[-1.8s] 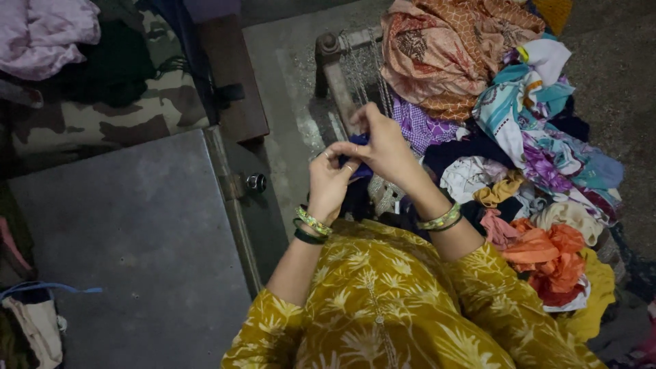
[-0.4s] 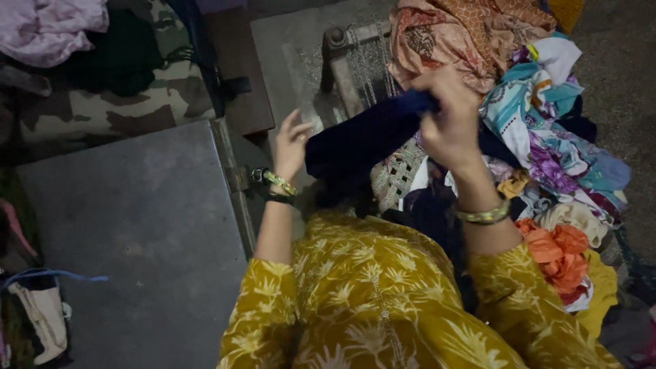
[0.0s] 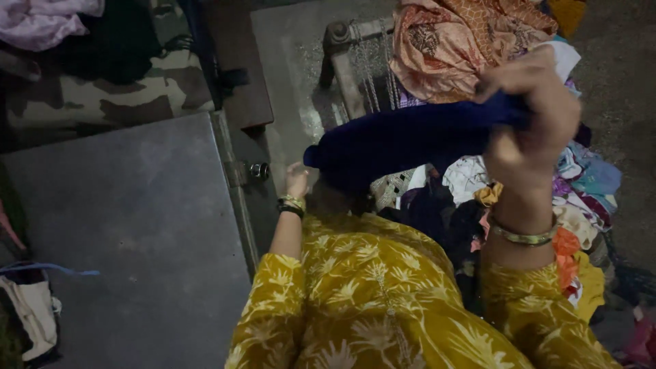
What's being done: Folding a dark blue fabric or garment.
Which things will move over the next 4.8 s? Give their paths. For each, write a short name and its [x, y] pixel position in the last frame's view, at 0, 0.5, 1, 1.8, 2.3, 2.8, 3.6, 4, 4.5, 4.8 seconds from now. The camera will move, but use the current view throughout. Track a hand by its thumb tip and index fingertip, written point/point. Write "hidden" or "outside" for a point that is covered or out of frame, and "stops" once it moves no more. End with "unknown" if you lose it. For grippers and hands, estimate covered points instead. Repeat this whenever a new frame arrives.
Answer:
dark blue fabric with tassels: [400, 139] [421, 148] [432, 154] [441, 145] [445, 128] [420, 101] [386, 84] [371, 68] [361, 63] [353, 100]
left hand: [307, 169]/[300, 160] [310, 167]/[296, 168] [323, 174]/[326, 163] [324, 171]/[326, 161] [290, 168]/[288, 162] [232, 127]/[232, 106] [123, 92]/[120, 68] [66, 65]/[73, 67] [47, 77]/[61, 76] [142, 146]/[139, 121]
right hand: [497, 112]/[489, 95] [528, 116]/[529, 110] [540, 135]/[549, 117] [553, 126]/[574, 100] [603, 89]/[605, 78] [629, 56]/[650, 40] [595, 55]/[624, 31] [589, 22]/[622, 2] outside [534, 99]/[531, 81]

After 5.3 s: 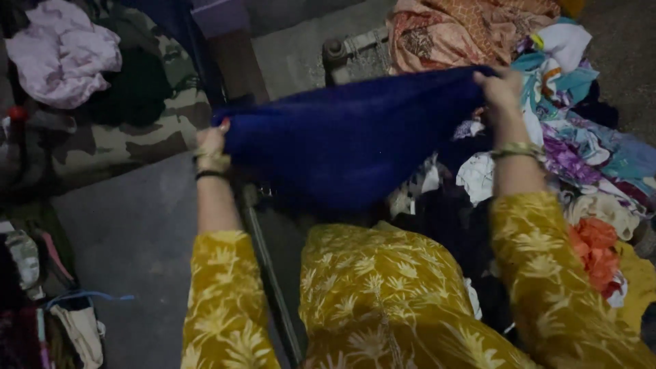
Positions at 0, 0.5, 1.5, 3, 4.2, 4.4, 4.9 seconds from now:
dark blue fabric with tassels: [348, 138] [323, 114] [332, 138] [310, 133] [318, 60] [318, 115] [328, 136]
left hand: [229, 124]/[226, 132] [292, 94]/[272, 93] [205, 129]/[208, 127] [270, 105]/[280, 89] [207, 55]/[224, 57] [238, 93]/[262, 92] [280, 108]/[282, 111]
right hand: [475, 76]/[480, 70] [340, 82]/[344, 69] [460, 78]/[468, 79] [351, 140]/[342, 119] outside/[411, 3] [390, 109]/[367, 114] [371, 98]/[366, 95]

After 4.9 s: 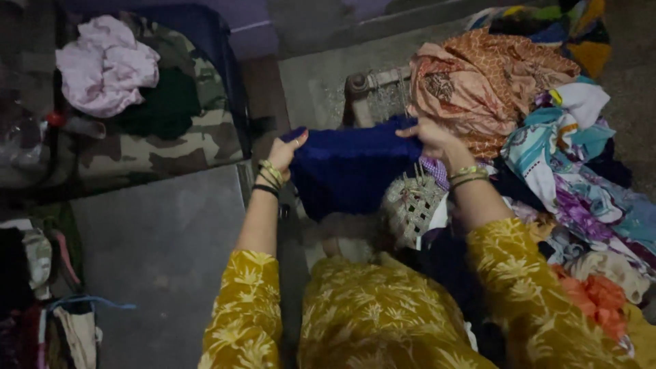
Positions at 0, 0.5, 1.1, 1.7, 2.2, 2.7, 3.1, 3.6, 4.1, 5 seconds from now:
dark blue fabric with tassels: [351, 164] [339, 122] [341, 140] [251, 220] [155, 306] [186, 297] [196, 298] [191, 308] [188, 362] [179, 364]
left hand: [306, 132]/[308, 134] [291, 110]/[283, 108] [296, 121]/[292, 98] unknown
right hand: [398, 132]/[393, 127] [399, 88]/[402, 72] [407, 102]/[405, 87] unknown

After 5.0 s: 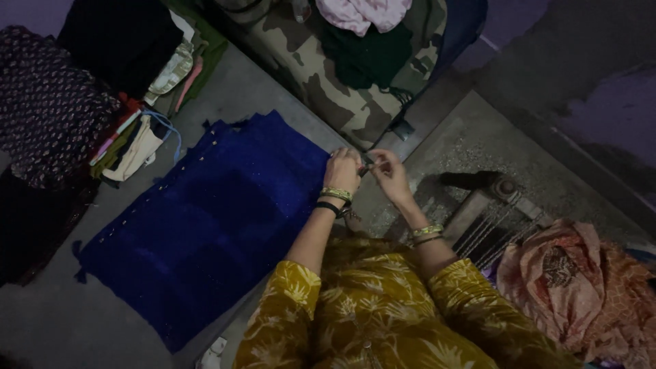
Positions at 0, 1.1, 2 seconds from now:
dark blue fabric with tassels: [210, 220] [232, 225] [234, 249]
left hand: [358, 168]/[357, 163] [167, 295]/[144, 321] [154, 313]/[120, 326]
right hand: [372, 164]/[371, 157] [295, 178]/[314, 144] [295, 157]/[286, 138]

